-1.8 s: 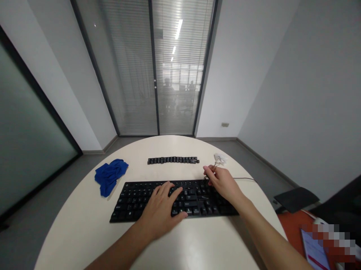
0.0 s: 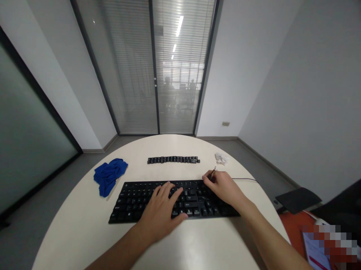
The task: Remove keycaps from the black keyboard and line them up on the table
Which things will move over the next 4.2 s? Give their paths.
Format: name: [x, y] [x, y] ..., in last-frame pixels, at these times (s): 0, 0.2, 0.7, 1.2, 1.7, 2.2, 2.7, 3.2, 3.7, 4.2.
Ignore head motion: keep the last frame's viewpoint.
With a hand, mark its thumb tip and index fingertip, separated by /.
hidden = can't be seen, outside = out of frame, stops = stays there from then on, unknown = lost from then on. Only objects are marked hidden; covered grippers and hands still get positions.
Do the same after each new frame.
wire keycap puller with black handle: [212, 175] [212, 179] [208, 181] [210, 179] [211, 176] [210, 175] [193, 185] stops
black keycap: hidden hidden hidden hidden hidden [199, 181] [179, 192] stops
right hand: [203, 177]/[205, 185] [203, 180]/[203, 185] [201, 183]/[202, 186] [202, 181]/[203, 184] [203, 180]/[205, 184] [199, 175]/[198, 178] [181, 188]/[180, 187] [186, 183]/[179, 185] stops

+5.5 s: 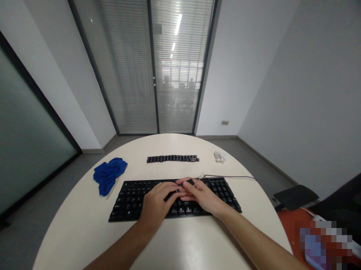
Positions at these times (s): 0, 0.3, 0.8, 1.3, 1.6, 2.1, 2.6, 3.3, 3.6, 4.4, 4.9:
wire keycap puller with black handle: [191, 182] [191, 182] [190, 186] [189, 190] [189, 191] [198, 180] [211, 161] [204, 158] [205, 159] [219, 166] [217, 168]
black keycap: [178, 191] [177, 188] [177, 189] [177, 189] [176, 190] [190, 180] [206, 164] [200, 160] stops
left hand: [178, 191]/[179, 190] [175, 190]/[177, 186] [174, 196]/[177, 190] [173, 192]/[174, 187] [174, 193]/[173, 191] [180, 202]/[178, 186] [180, 203]/[179, 185] [179, 202]/[179, 186] [179, 202]/[179, 186] [182, 208]/[180, 187] [182, 208]/[180, 186]
right hand: [182, 182]/[176, 184] [184, 180]/[177, 184] [187, 185]/[181, 187] [182, 192]/[177, 189] [181, 193]/[176, 190] [192, 183]/[189, 181] [209, 165]/[209, 163] [203, 160]/[203, 159] [203, 161]/[203, 159] [209, 160]/[210, 168] [208, 166]/[214, 177]

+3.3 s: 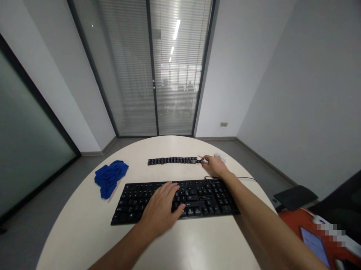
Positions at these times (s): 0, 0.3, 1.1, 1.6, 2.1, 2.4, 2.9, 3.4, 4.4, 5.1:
wire keycap puller with black handle: [205, 160] [205, 160] [219, 167] [218, 170] [217, 170] [215, 171] [215, 173] [215, 173] [214, 175] [216, 177]
left hand: [180, 204]/[180, 187] [180, 204]/[180, 188] [184, 210]/[181, 188] stops
right hand: [204, 162]/[203, 160] [203, 162]/[203, 160] [210, 162]/[211, 170] [209, 168]/[215, 178] [208, 165]/[206, 173] [205, 170]/[208, 180] [205, 173]/[212, 183] [205, 174]/[211, 184] [203, 177]/[209, 184] [207, 179]/[210, 183]

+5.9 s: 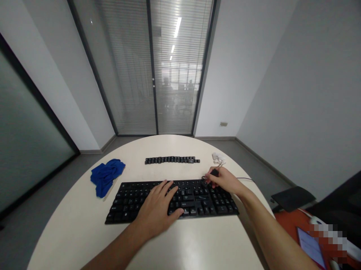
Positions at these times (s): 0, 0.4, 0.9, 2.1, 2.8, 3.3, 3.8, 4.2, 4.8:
wire keycap puller with black handle: [214, 173] [196, 180] [190, 185] [188, 183] [186, 183] [189, 180] [185, 186] [182, 191] [210, 161]
black keycap: [206, 180] [186, 187] [177, 191] [176, 190] [175, 192] [176, 188] [172, 189] [172, 190] [204, 164]
left hand: [180, 210]/[178, 188] [175, 196]/[176, 186] [172, 195]/[175, 190] [172, 192]/[176, 188] [173, 194]/[176, 189] [171, 192]/[175, 187] [170, 190]/[173, 187] [173, 192]/[171, 189] [176, 202]/[176, 193]
right hand: [205, 174]/[207, 178] [185, 181]/[186, 184] [178, 187]/[177, 188] [177, 185]/[177, 186] [175, 190]/[176, 187] [178, 180]/[178, 184] [178, 192]/[172, 190] [178, 193]/[171, 187] [205, 167]/[204, 164]

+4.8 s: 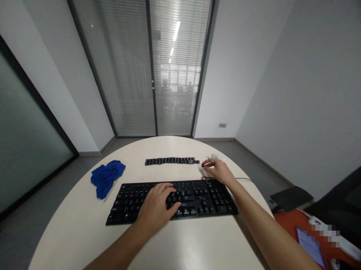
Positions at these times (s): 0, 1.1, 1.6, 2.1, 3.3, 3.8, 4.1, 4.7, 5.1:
wire keycap puller with black handle: [210, 162] [206, 158] [205, 157] [217, 151] [215, 171] [214, 173] [210, 176] [214, 176] [215, 174]
left hand: [176, 202]/[176, 193] [176, 202]/[177, 193] [176, 202]/[176, 193] [182, 215]/[181, 189] [176, 212]/[176, 190] stops
right hand: [205, 168]/[203, 165] [205, 163]/[203, 162] [204, 163]/[202, 161] [211, 146]/[207, 154] [209, 167]/[208, 178] [207, 169]/[210, 181] [203, 173]/[208, 182] [205, 176]/[209, 183] [205, 172]/[207, 183]

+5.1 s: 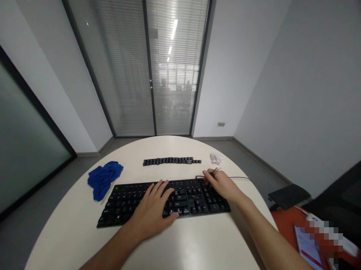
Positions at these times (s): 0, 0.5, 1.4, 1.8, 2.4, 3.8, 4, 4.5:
wire keycap puller with black handle: [213, 174] [212, 176] [213, 173] [200, 179] [192, 188] [190, 188] [190, 187] [191, 185]
black keycap: hidden hidden [205, 180] [189, 187] [178, 193] [177, 193] [176, 194] [174, 191]
left hand: [174, 213]/[174, 191] [174, 213]/[174, 190] [175, 213]/[175, 191] [176, 198]/[177, 189] [173, 195]/[175, 189] [173, 197]/[176, 194] [174, 197]/[177, 193] [172, 194]/[175, 189]
right hand: [203, 171]/[206, 182] [202, 178]/[204, 181] [203, 172]/[205, 180] [189, 179]/[188, 184] [180, 187]/[177, 190] [179, 189]/[177, 193] [179, 189]/[178, 192] [181, 181]/[178, 188]

